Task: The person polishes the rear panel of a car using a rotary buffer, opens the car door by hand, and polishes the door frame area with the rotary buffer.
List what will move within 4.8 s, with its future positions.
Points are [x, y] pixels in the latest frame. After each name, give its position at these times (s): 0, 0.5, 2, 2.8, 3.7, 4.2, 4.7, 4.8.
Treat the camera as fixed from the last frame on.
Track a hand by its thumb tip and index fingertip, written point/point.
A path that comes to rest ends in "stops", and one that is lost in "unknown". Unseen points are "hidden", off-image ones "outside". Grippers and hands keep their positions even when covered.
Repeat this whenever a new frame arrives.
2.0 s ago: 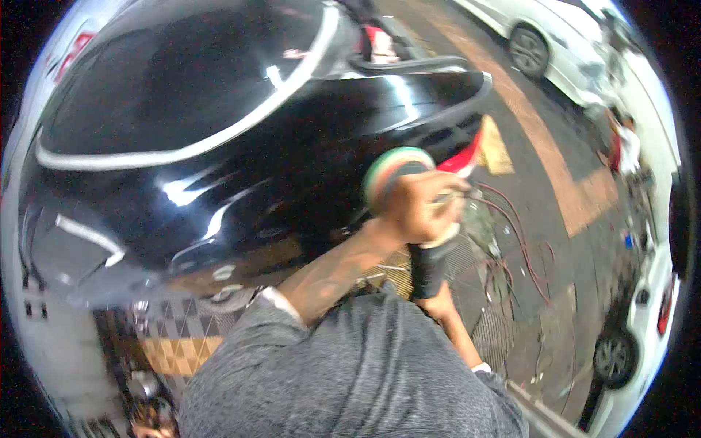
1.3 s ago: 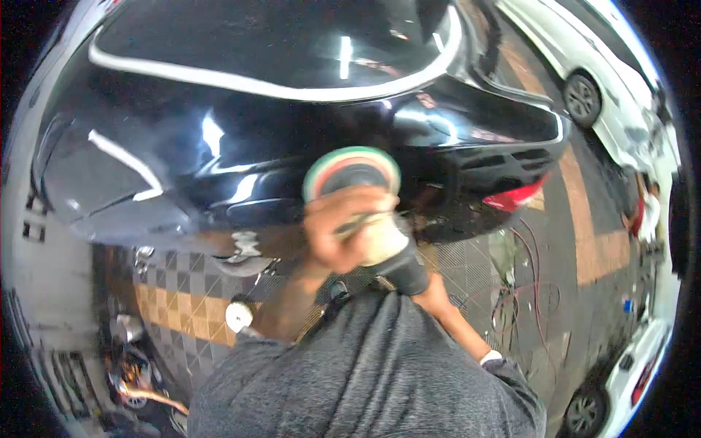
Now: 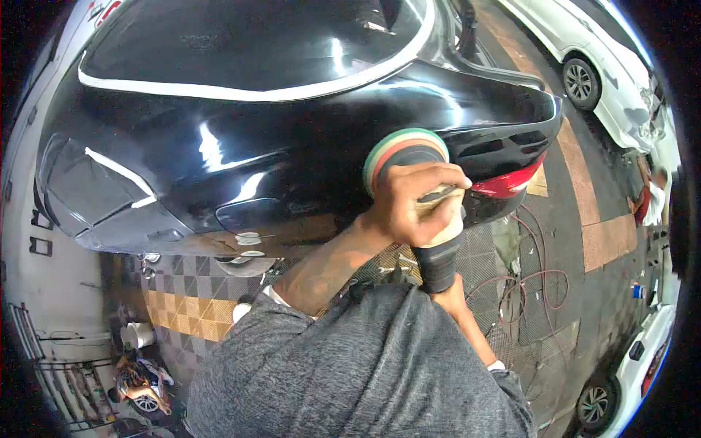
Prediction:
rotary buffer with green pad: [430, 217] [337, 245] [458, 213] [238, 238] [321, 225] [204, 242] [240, 232] [288, 225]
left hand: [448, 203]/[464, 182] [313, 231]/[322, 209] [488, 209]/[496, 191] [169, 246]/[172, 221] [256, 216]/[259, 191] [151, 243]/[153, 227] [174, 224]/[182, 204] [205, 209]/[205, 187]
right hand: [424, 286]/[428, 280] [386, 302]/[391, 285] [452, 284]/[458, 270] [339, 291]/[344, 260] [388, 300]/[398, 278] [308, 292]/[288, 235] [331, 304]/[334, 251] [365, 312]/[381, 265]

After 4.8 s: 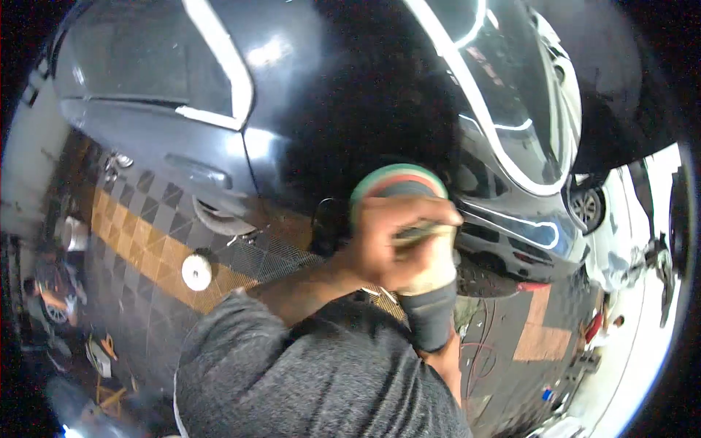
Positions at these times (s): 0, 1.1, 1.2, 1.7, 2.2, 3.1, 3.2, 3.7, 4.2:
rotary buffer with green pad: [418, 263] [291, 227] [307, 228] [442, 276] [365, 244] [474, 283] [486, 287] [411, 260] [349, 246]
left hand: [431, 242]/[446, 218] [227, 195]/[240, 171] [247, 202]/[264, 176] [477, 262]/[490, 246] [342, 224]/[358, 194] [525, 279]/[533, 267] [539, 286]/[546, 276] [445, 257]/[457, 231] [328, 221]/[346, 189]
right hand: [411, 349]/[437, 313] [373, 318]/[392, 270] [377, 322]/[396, 279] [418, 353]/[432, 326] [406, 327]/[422, 287] [430, 347]/[442, 327] [428, 352]/[437, 333] [399, 331]/[411, 305] [374, 330]/[393, 289]

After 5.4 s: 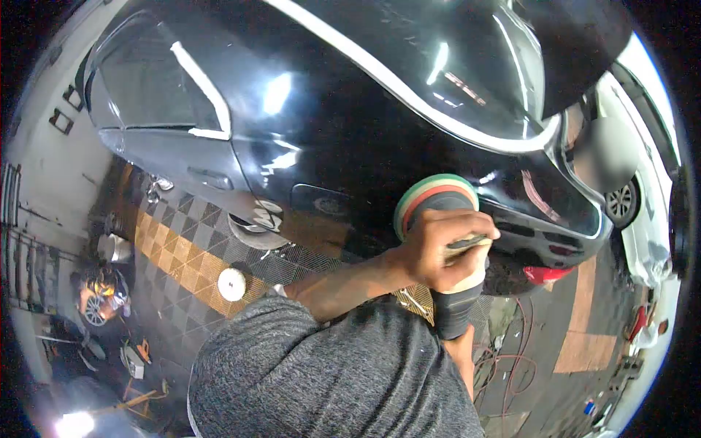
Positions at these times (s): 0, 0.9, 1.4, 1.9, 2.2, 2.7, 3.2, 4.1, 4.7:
rotary buffer with green pad: [453, 261] [296, 212] [423, 252] [284, 213] [321, 226] [477, 284] [502, 299] [521, 295] [508, 289]
left hand: [478, 249]/[491, 234] [237, 175]/[254, 156] [423, 210]/[437, 192] [230, 184]/[246, 161] [279, 190]/[300, 168] [519, 275]/[530, 266] [549, 299]/[556, 293] [566, 294]/[577, 286] [542, 296]/[551, 279]
right hand: [436, 328]/[450, 321] [367, 303]/[381, 277] [411, 339]/[434, 330] [356, 295]/[370, 267] [366, 317]/[378, 294] [437, 354]/[443, 343] [453, 355]/[458, 343] [470, 351]/[474, 345] [489, 340]/[493, 330]

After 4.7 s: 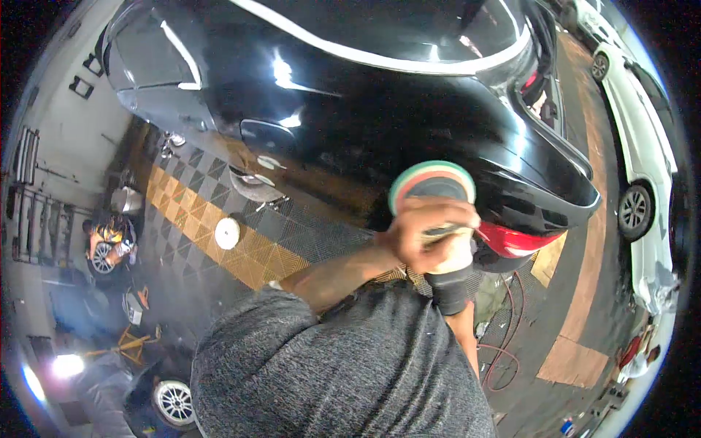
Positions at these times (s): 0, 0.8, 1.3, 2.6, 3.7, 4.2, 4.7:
rotary buffer with green pad: [446, 243] [363, 209] [243, 165] [222, 159] [275, 184] [243, 182] [262, 180]
left hand: [456, 240]/[472, 221] [335, 217]/[341, 206] [201, 148]/[211, 134] [190, 139]/[200, 132] [255, 187]/[264, 185] [230, 186]/[233, 182] [238, 190]/[244, 185]
right hand: [436, 309]/[445, 298] [355, 262]/[365, 254] [283, 233]/[287, 218] [228, 216]/[242, 213] [258, 217]/[268, 217] [237, 215]/[246, 214] [247, 216]/[257, 214]

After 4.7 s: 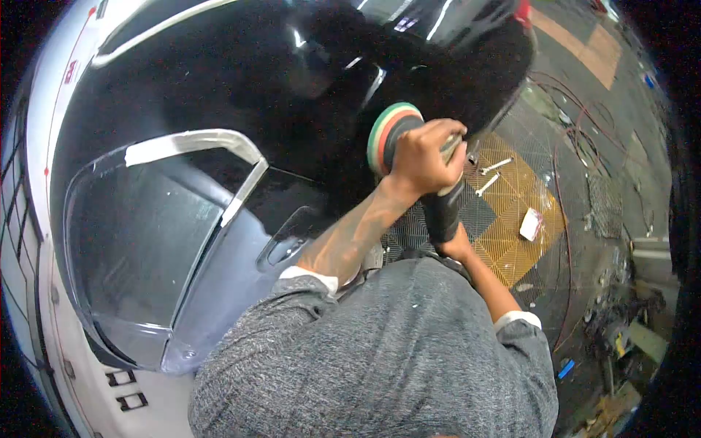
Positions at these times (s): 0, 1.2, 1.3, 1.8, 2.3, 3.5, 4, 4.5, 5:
rotary buffer with green pad: [425, 166] [386, 162] [398, 150] [450, 70] [453, 49] [440, 68] [448, 54] [457, 53] [435, 81]
black car door: [203, 252] [203, 252] [203, 252] [203, 252] [208, 265] outside [260, 436] outside [165, 318]
left hand: [462, 144]/[460, 131] [364, 125]/[361, 110] [381, 106]/[377, 91] [299, 239]/[313, 238] [271, 238]/[290, 252] outside outside outside [468, 173]/[434, 143]
right hand: [432, 242]/[435, 229] [432, 249]/[438, 236] [437, 243]/[441, 231] [482, 183]/[482, 177] [482, 161]/[483, 154] [466, 173]/[467, 169] [470, 163]/[471, 159] [481, 161]/[483, 153] [473, 191]/[476, 187]

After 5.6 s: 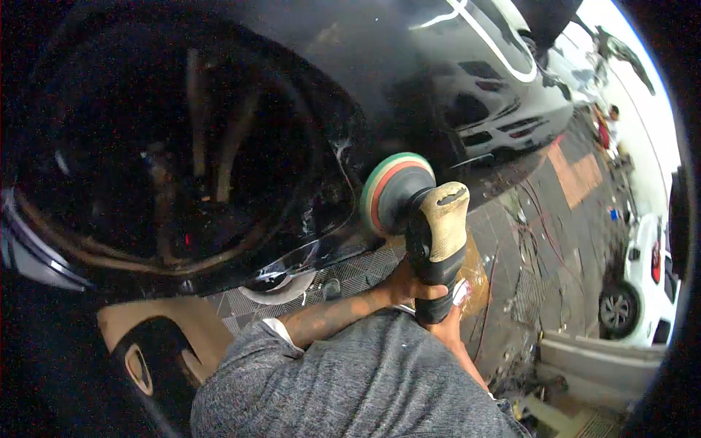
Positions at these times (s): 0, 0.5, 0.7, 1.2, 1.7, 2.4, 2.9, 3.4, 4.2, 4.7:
rotary buffer with green pad: [427, 228] [428, 234] [430, 239] [417, 241] [421, 239] [435, 233] [436, 226] [421, 198] [444, 217] [440, 222]
left hand: [443, 296]/[451, 258] [432, 309]/[445, 273] [435, 312]/[450, 273] [431, 315]/[446, 276] [435, 312]/[445, 279] [441, 301]/[451, 263] [441, 295]/[454, 261] [429, 276]/[438, 236] [441, 298]/[452, 234] [450, 299]/[458, 247]
right hand: [421, 311]/[426, 308] [418, 334]/[422, 329] [419, 332]/[424, 328] [424, 333]/[430, 328] [422, 326]/[430, 323] [426, 322]/[431, 320] [417, 318]/[426, 310] [400, 288]/[408, 285] [428, 306]/[434, 300] [427, 295]/[432, 290]

